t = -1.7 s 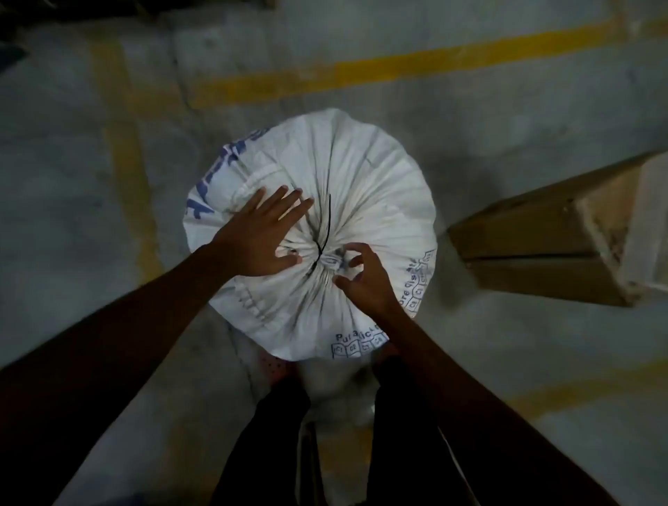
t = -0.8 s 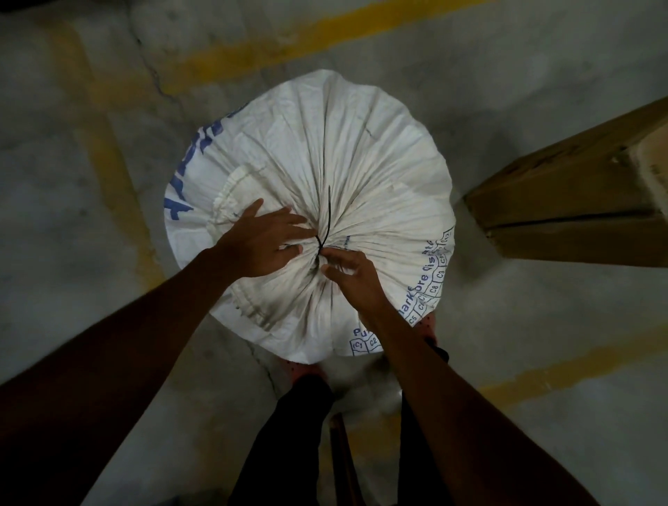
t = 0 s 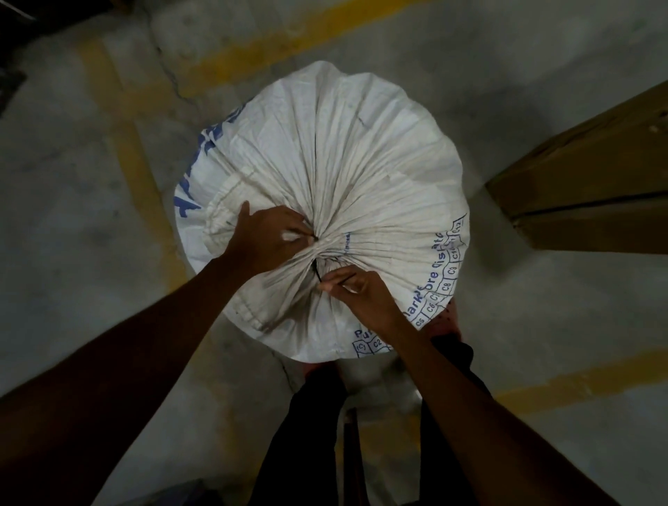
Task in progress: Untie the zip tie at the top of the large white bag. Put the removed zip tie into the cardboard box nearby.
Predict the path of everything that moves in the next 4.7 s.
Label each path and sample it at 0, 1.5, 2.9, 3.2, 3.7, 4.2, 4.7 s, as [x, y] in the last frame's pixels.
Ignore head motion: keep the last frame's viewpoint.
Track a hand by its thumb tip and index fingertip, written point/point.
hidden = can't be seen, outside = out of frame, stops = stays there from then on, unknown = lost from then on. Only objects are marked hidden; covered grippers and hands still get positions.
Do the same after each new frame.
black zip tie: [316, 267] [324, 177] outside outside outside outside hidden
left hand: [310, 238]/[308, 234] [300, 149]/[297, 147] outside outside outside [495, 169]/[493, 94] [255, 236]/[207, 186]
right hand: [328, 287]/[329, 286] [365, 208]/[349, 200] outside outside outside [536, 195]/[589, 81] [317, 248]/[286, 153]

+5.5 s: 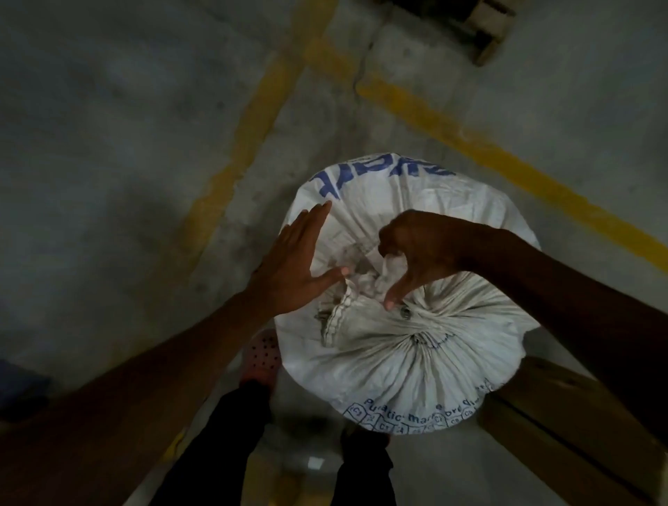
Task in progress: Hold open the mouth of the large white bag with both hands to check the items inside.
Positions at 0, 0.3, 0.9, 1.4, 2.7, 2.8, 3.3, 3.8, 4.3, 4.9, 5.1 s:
large white woven bag: [407, 297] [405, 293] [400, 285] [398, 281] [385, 277] [384, 276] [381, 280] [384, 278] [375, 279] [371, 299] [372, 299]
left hand: [350, 267]/[327, 203] [348, 270]/[326, 211] [361, 275]/[345, 220] [375, 282]/[363, 226] [445, 359]/[433, 303] [441, 369]/[433, 320] [428, 405]/[410, 381] [426, 449]/[405, 410] [429, 462]/[390, 435] [391, 480]/[372, 436] [408, 456]/[373, 435]
right hand: [384, 307]/[391, 263] [384, 318]/[413, 316] [405, 313]/[418, 334] [416, 353]/[434, 354] [479, 434]/[483, 407] [483, 439]/[484, 413] [477, 474]/[454, 439] [466, 452]/[446, 406] [462, 465]/[453, 433] [441, 481]/[459, 498] [458, 453]/[454, 433]

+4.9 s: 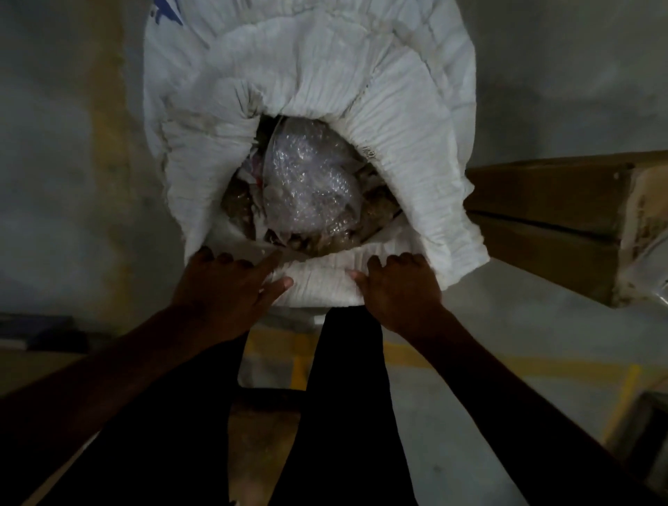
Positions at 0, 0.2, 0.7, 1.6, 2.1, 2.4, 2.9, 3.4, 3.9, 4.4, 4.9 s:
large white woven bag: [313, 151] [314, 149] [320, 96] [323, 69] [317, 47] [315, 65] [314, 74] [307, 78] [304, 82] [299, 71] [297, 69]
left hand: [286, 279]/[277, 254] [288, 250]/[277, 252] [312, 103]/[285, 53] outside outside [291, 7]/outside [294, 151]/[280, 154] [279, 125]/[285, 127] [304, 12]/outside outside outside
right hand: [360, 274]/[387, 286] [358, 239]/[370, 230] [398, 145]/[432, 110] outside outside outside [336, 147]/[347, 147] [349, 125]/[349, 120] [349, 21]/outside outside outside

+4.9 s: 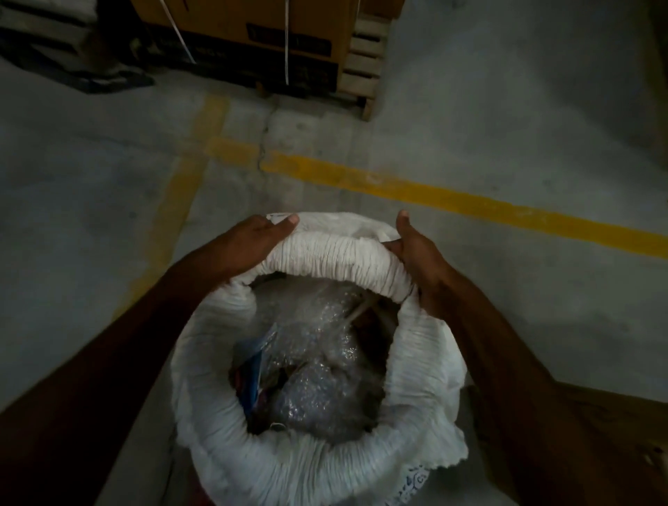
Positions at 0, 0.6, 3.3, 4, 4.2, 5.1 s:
large white woven bag: [317, 360] [319, 370] [317, 396] [336, 367] [340, 350] [326, 370]
left hand: [296, 215]/[300, 236] [273, 320]/[251, 344] [277, 418]/[281, 412] [311, 235]/[319, 219] [304, 227]/[310, 200] [305, 371]/[321, 337]
right hand: [400, 213]/[365, 246] [404, 343]/[402, 353] [454, 449]/[402, 429] [443, 240]/[415, 229] [443, 221]/[404, 213] [399, 329]/[366, 322]

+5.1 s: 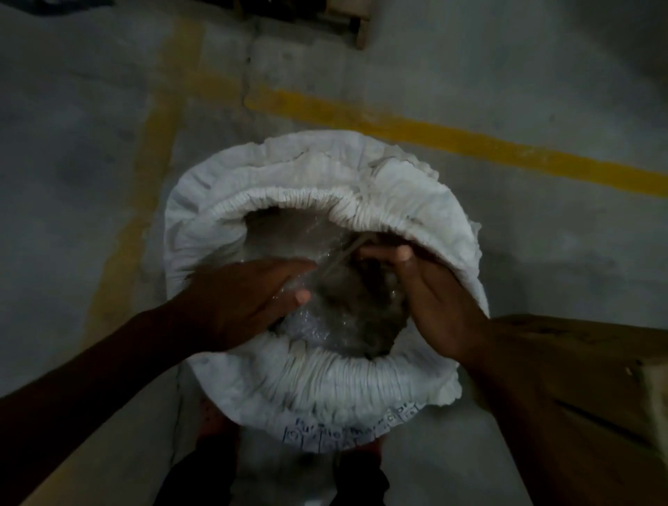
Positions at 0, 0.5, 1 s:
large white woven bag: [326, 290] [321, 316] [320, 350]
left hand: [304, 288]/[319, 262] [278, 417]/[268, 429] [255, 495]/[219, 492]
right hand: [401, 244]/[366, 243] [367, 403]/[357, 407] [363, 505]/[349, 479]

